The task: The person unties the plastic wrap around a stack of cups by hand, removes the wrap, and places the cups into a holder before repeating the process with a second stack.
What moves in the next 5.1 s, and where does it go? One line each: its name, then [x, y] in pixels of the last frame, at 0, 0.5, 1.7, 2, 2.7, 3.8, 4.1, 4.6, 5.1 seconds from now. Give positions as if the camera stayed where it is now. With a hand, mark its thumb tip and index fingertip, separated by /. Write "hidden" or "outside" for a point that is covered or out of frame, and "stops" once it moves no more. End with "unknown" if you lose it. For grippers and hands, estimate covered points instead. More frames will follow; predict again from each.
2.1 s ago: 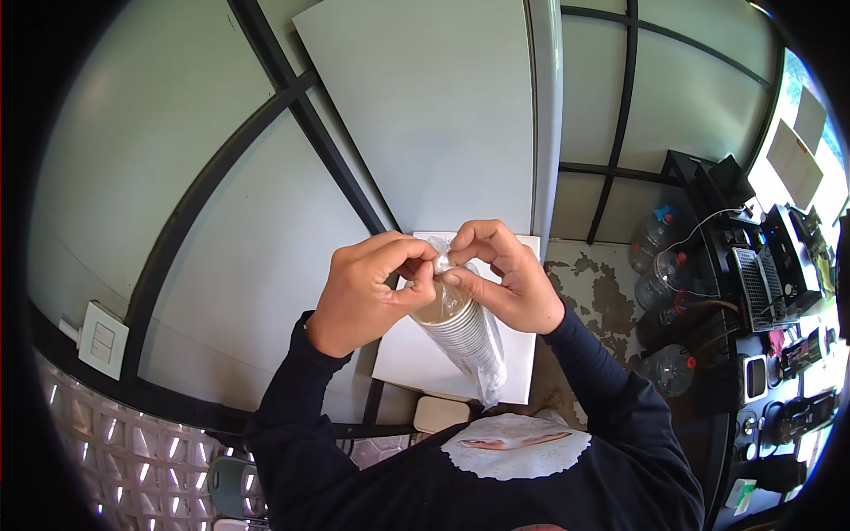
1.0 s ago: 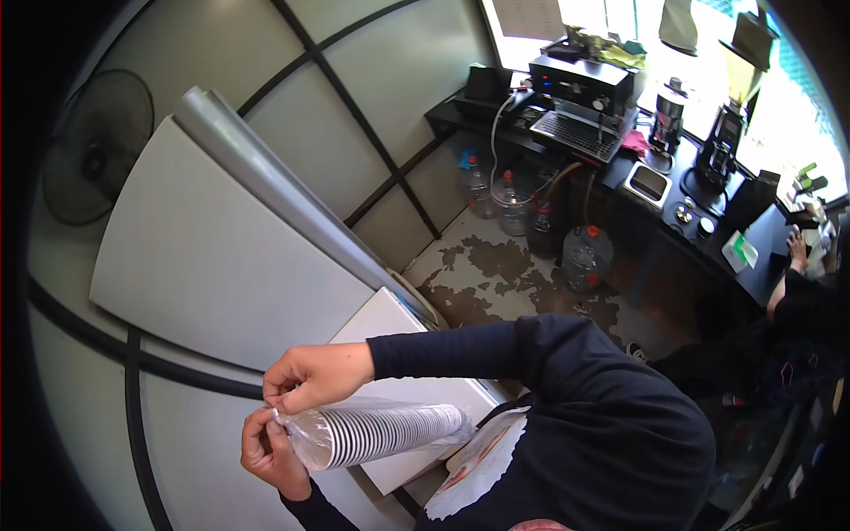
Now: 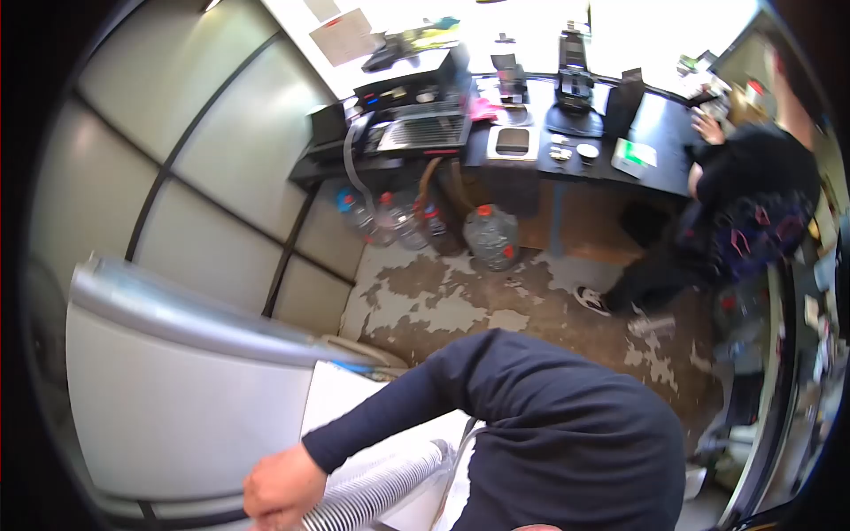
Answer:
long stack of paper cups: [376, 490] outside outside outside outside [340, 501] stops
clear plastic cup sleeve: [376, 487] outside outside outside outside [335, 505] stops
left hand: [267, 527]/[266, 522] [247, 525]/[255, 521] [252, 524]/[249, 519] [264, 529]/[260, 526] outside outside outside outside outside
right hand: [279, 526]/[273, 515] [247, 505]/[236, 503] [259, 516]/[244, 514] [267, 515]/[260, 514] outside outside/[264, 525] [269, 530]/[261, 521] outside/[271, 524] [269, 529]/[265, 522]

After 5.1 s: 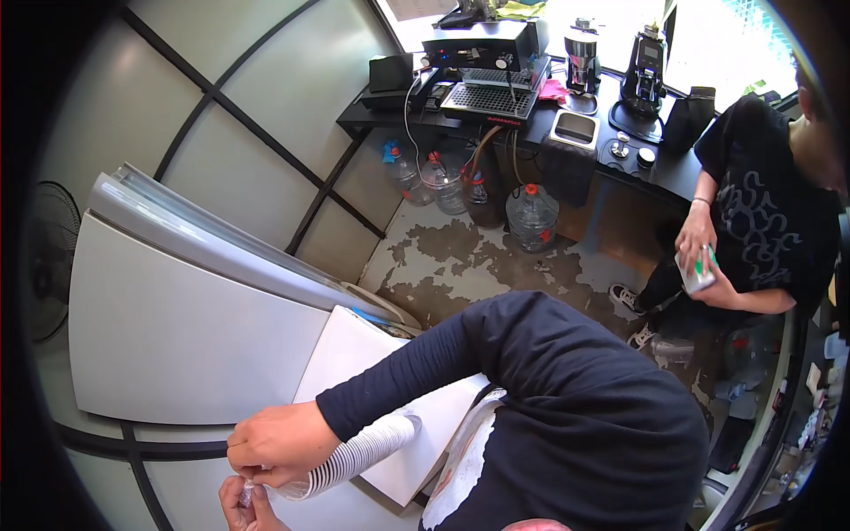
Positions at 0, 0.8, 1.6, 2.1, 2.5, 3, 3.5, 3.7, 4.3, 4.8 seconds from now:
long stack of paper cups: [349, 458] [352, 461] [355, 463] [345, 464] [309, 476] [300, 488] [297, 481] [295, 487] [299, 492] [296, 494]
clear plastic cup sleeve: [344, 459] [350, 461] [351, 464] [341, 460] [297, 477] [287, 483] [283, 475] [282, 480] [287, 486] [283, 489]
left hand: [244, 486]/[233, 476] [277, 501]/[264, 498] [247, 487]/[243, 486] [249, 491]/[245, 488] [243, 485]/[242, 478] [241, 471]/[241, 463] [240, 466]/[234, 467] [241, 468]/[233, 465] [249, 475]/[246, 465] [245, 479]/[238, 479]
right hand: [263, 476]/[260, 468] [284, 498]/[276, 481] [265, 491]/[260, 474] [266, 487]/[266, 475] [247, 472]/[234, 464] [242, 456]/[237, 453] [239, 439]/[239, 433] [240, 449]/[235, 439] [250, 462]/[240, 458] [248, 464]/[239, 458]

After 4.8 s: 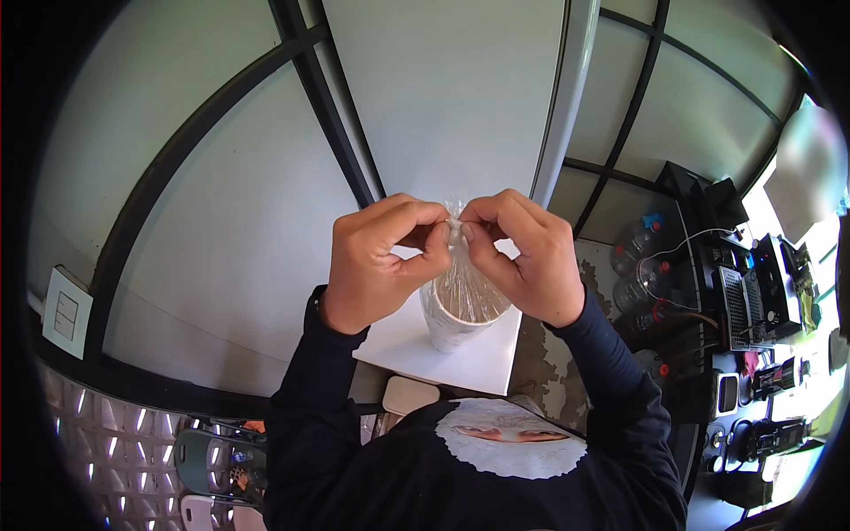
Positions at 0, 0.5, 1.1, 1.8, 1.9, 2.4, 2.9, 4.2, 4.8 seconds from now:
long stack of paper cups: [460, 308] [456, 295] [461, 300] [458, 296] [457, 292] [478, 325] hidden [710, 485] [695, 414]
clear plastic cup sleeve: [458, 289] [449, 283] [456, 287] [452, 282] [451, 277] [473, 320] hidden [723, 471] [708, 411]
left hand: [437, 228]/[439, 221] [435, 215]/[432, 212] [436, 216]/[435, 209] [431, 215]/[432, 215] [429, 214]/[429, 212] [398, 201]/[405, 190] unknown
right hand: [470, 233]/[474, 219] [461, 228]/[477, 212] [464, 228]/[473, 213] [470, 244]/[472, 226] [465, 241]/[474, 215] [470, 254]/[468, 252] unknown

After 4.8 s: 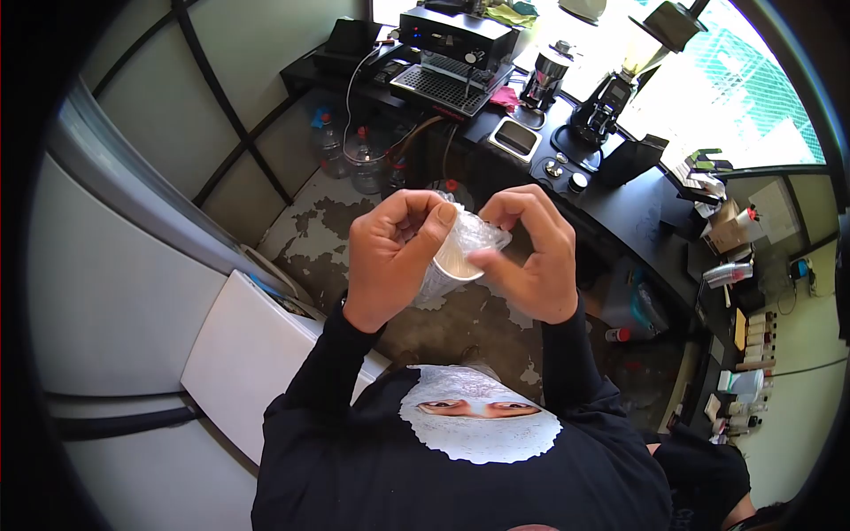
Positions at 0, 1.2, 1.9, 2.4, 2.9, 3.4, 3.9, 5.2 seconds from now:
long stack of paper cups: [452, 268] [437, 302] [460, 286] [452, 310] [486, 309] [506, 305] [573, 294] [766, 336]
clear plastic cup sleeve: [462, 246] [454, 281] [461, 272] [493, 271] [521, 245] [473, 200] [627, 253] [787, 325]
left hand: [447, 211]/[448, 211] [458, 256]/[463, 245] [447, 282]/[462, 270] [469, 279]/[468, 261] [486, 266]/[493, 254] [519, 216]/[546, 202] [721, 181]/[717, 176] [734, 303]/[740, 297]
right hand: [477, 233]/[490, 220] [493, 210]/[481, 208] [480, 271]/[477, 266] [535, 221]/[514, 217] [585, 193]/[568, 167] [461, 348]/[500, 292] [553, 349]/[588, 317] [750, 325]/[756, 337]

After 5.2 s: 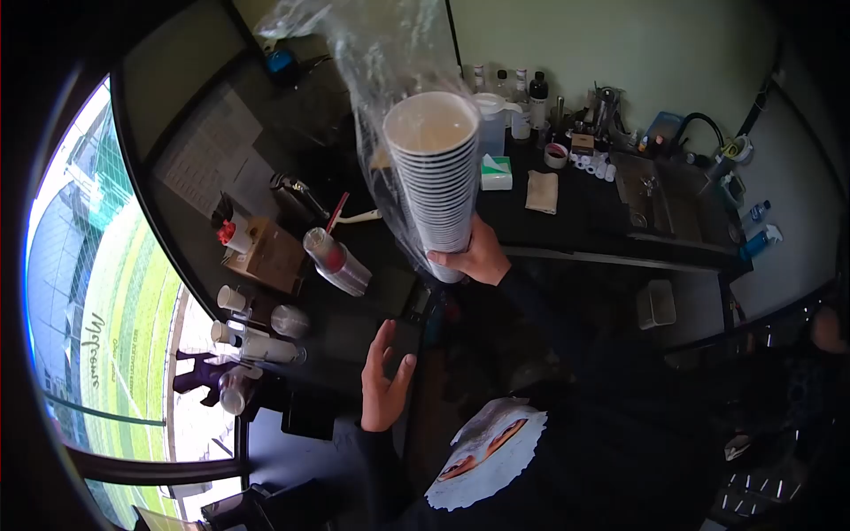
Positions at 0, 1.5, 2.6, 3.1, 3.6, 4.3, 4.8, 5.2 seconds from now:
long stack of paper cups: [438, 186] [352, 153] [375, 207] [378, 183] stops
clear plastic cup sleeve: [396, 113] [384, 181] [369, 222] [384, 213] [397, 213] stops
medium stack of black paper cups: hidden hidden [312, 134] [266, 135] [309, 250] [341, 250] [237, 327] [203, 354]
left hand: [413, 358]/[388, 323] [396, 171]/[374, 169] [369, 132]/[347, 128] [329, 125]/[270, 130] [364, 211]/[313, 221] [400, 220]/[341, 213] [186, 385]/[168, 370] [189, 405]/[187, 393]
right hand: [434, 260]/[445, 210] [387, 197]/[376, 167] [400, 224]/[387, 197] [400, 203]/[384, 164] [392, 151]/[364, 118] [405, 243]/[368, 227] [301, 322]/[286, 290] [210, 357]/[182, 329]

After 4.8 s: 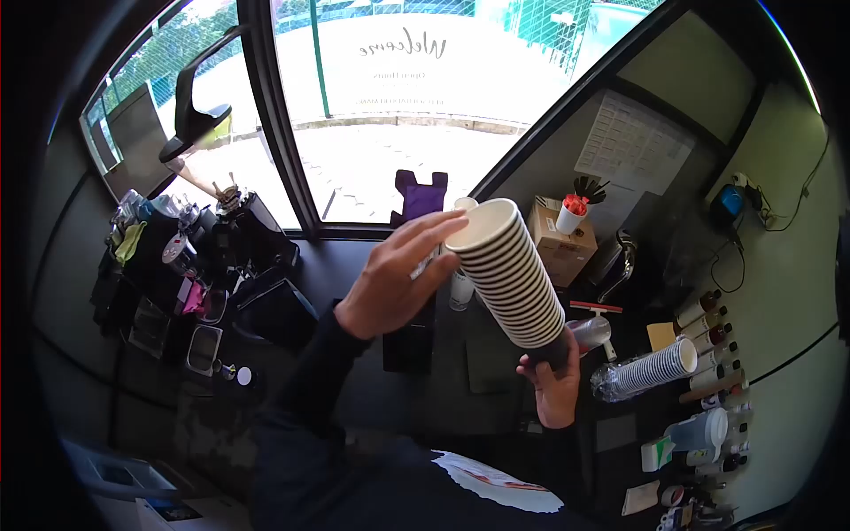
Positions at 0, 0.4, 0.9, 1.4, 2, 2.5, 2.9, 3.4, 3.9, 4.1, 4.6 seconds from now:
long stack of paper cups: [647, 370] [647, 370] [647, 370] [647, 370] [647, 370] [647, 370] [647, 370] [640, 359] [667, 376] stops
clear plastic cup sleeve: [619, 381] [619, 381] [619, 381] [619, 381] [619, 381] [619, 381] [619, 381] [618, 384] [642, 395] [638, 391] [649, 396]
medium stack of black paper cups: [515, 283] [461, 223] [432, 206] [427, 210] [414, 194] [420, 207] stops
short stack of black paper cups: hidden hidden hidden hidden hidden hidden hidden hidden [681, 358] [680, 362] [721, 348]
left hand: [456, 259]/[463, 218] [389, 202]/[401, 195] [403, 201]/[412, 203] [399, 205]/[409, 205] [368, 208]/[382, 194] [392, 365]/[422, 297] [670, 384]/[674, 329] [614, 401]/[632, 359] [674, 378]/[693, 345] [672, 382]/[686, 346] [713, 362]/[734, 321]
right hand: [537, 363]/[559, 326] [480, 261]/[510, 220] [420, 221]/[415, 179] [406, 216]/[405, 187] [396, 222]/[404, 180] [556, 332]/[579, 313] [707, 396]/[709, 376] [623, 383]/[648, 367] [647, 370]/[676, 348] [645, 370]/[675, 345] [650, 374]/[684, 351]

